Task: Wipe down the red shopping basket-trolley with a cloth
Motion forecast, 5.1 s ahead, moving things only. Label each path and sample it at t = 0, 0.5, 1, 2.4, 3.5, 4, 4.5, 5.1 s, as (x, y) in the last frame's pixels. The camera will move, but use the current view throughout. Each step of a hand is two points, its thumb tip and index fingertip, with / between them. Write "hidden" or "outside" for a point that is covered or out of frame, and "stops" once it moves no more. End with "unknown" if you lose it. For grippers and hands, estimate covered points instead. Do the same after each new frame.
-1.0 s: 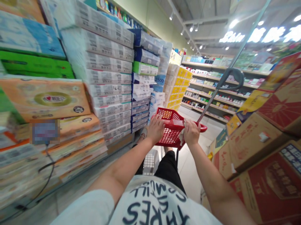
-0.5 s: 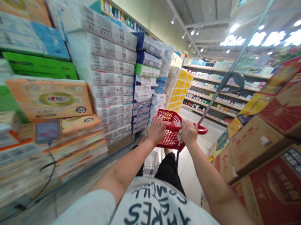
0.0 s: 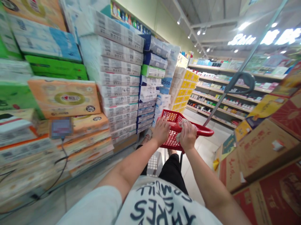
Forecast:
small whitish cloth: (180, 135) (174, 135) (173, 138) (174, 130) (172, 136) stops
white and black power bank: (10, 121) (10, 121) (10, 121) (10, 121) (10, 121) outside outside outside
left hand: (169, 128)/(171, 124) (169, 128)/(170, 124) (170, 128)/(171, 124) (171, 129)/(173, 124) (112, 128)/(111, 121) (7, 129)/(3, 130) (5, 138)/(1, 140) (36, 138)/(37, 137)
right hand: (184, 128)/(183, 122) (176, 126)/(174, 121) (173, 124)/(171, 124) (174, 125)/(172, 122) (176, 127)/(175, 121) unknown

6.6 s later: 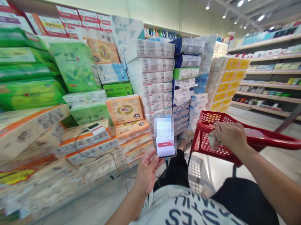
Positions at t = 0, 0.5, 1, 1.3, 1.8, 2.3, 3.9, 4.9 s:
red shopping basket-trolley: (219, 137) (219, 137) (219, 137) (219, 137) (219, 137) (219, 137) (223, 134) (226, 134)
small whitish cloth: (214, 140) (209, 137) (209, 139) (206, 136) (209, 135) (213, 140) (220, 132) (240, 144)
smartphone with cable: (165, 136) (165, 138) (166, 139) (166, 139) (164, 139) (163, 139) (123, 130) (123, 130)
left hand: (160, 156)/(158, 150) (160, 157)/(158, 150) (161, 158)/(158, 151) (161, 158)/(158, 150) (159, 157)/(157, 150) (157, 157)/(156, 150) (172, 115)/(168, 109) (231, 128)/(223, 127)
right hand: (216, 128)/(216, 128) (214, 129)/(213, 124) (214, 132)/(210, 125) (210, 131)/(211, 124) (213, 133)/(210, 125) (216, 135)/(213, 126) (227, 127)/(223, 121) (246, 133)/(241, 126)

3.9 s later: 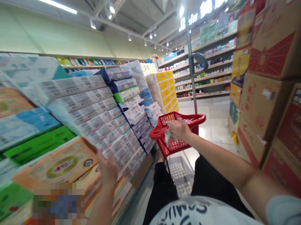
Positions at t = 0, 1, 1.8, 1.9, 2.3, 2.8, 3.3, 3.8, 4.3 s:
small whitish cloth: (168, 135) (183, 137) (185, 138) (188, 141) (187, 138) (188, 142) (187, 143) (181, 143) (176, 134)
left hand: (120, 145)/(115, 141) (173, 128)/(170, 129) (171, 131)/(169, 131) (171, 132)/(169, 132) (172, 132)/(170, 132) (173, 130)/(171, 131) (172, 131)/(171, 132) (171, 131)/(171, 133) (173, 133)/(172, 135)
right hand: (170, 129)/(167, 125) (182, 128)/(177, 123) (186, 126)/(183, 121) (186, 125)/(184, 121) (188, 126)/(185, 121) (183, 126)/(181, 124) (177, 127)/(176, 128) (173, 128)/(172, 128) (171, 123)/(172, 122)

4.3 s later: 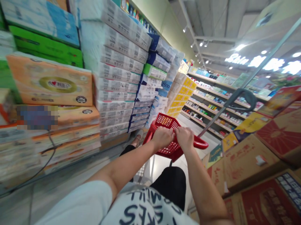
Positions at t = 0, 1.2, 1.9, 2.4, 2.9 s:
small whitish cloth: (176, 136) (181, 132) (180, 138) (181, 134) (178, 133)
right hand: (180, 124)/(179, 125) (181, 131)/(179, 131) (183, 133)/(181, 131) (182, 133)/(181, 131) (179, 131)/(177, 130)

